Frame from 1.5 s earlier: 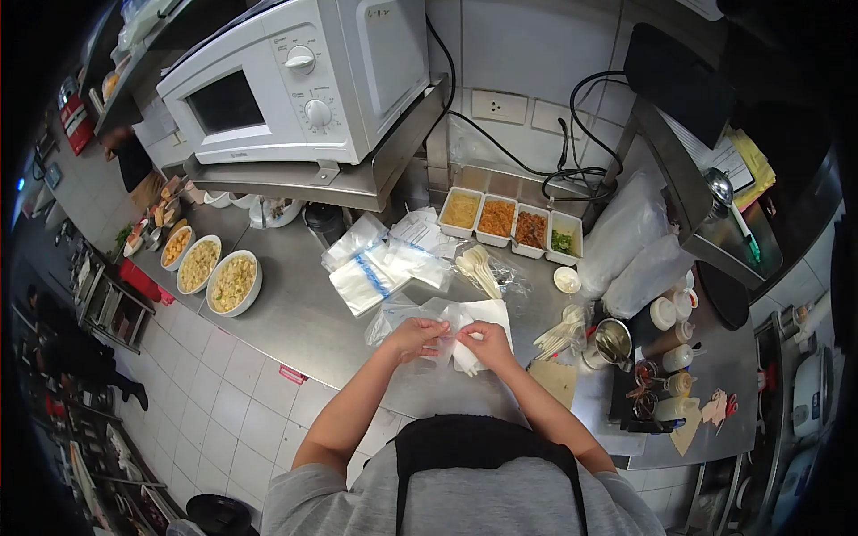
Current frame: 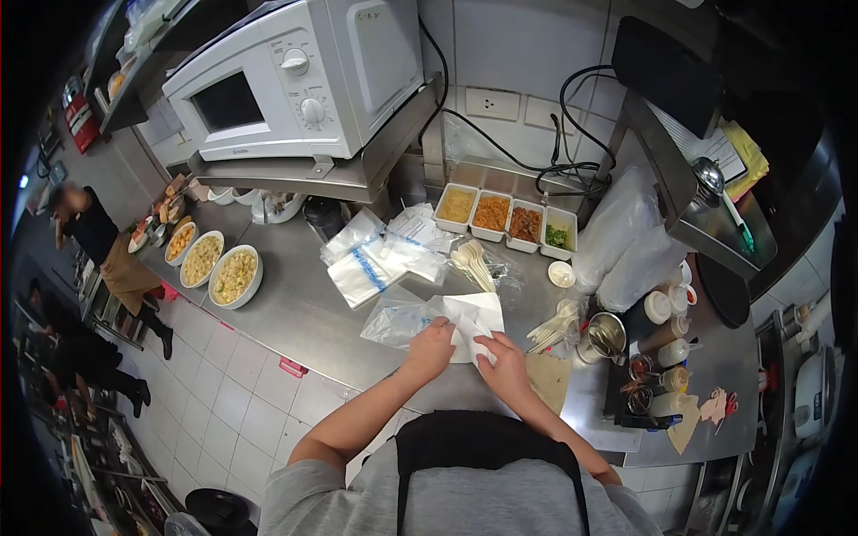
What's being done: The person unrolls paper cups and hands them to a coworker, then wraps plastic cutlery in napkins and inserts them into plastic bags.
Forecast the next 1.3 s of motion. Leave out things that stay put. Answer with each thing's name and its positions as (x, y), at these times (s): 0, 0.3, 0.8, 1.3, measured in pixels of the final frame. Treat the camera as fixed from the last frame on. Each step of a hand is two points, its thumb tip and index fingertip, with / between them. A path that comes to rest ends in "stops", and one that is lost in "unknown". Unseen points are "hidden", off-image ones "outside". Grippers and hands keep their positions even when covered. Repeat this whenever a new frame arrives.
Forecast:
clear plastic bag with blue print: (410, 322) (410, 317) (412, 334) (380, 355)
cutlery wrapped in white napkin: (480, 343) (466, 355) (393, 326) (373, 367)
left hand: (449, 347)/(452, 325) (448, 349)/(457, 316) (450, 386)/(468, 346) (346, 321)/(358, 327)
right hand: (481, 357)/(478, 340) (463, 351)/(454, 333) (416, 325)/(401, 304) (384, 362)/(375, 355)

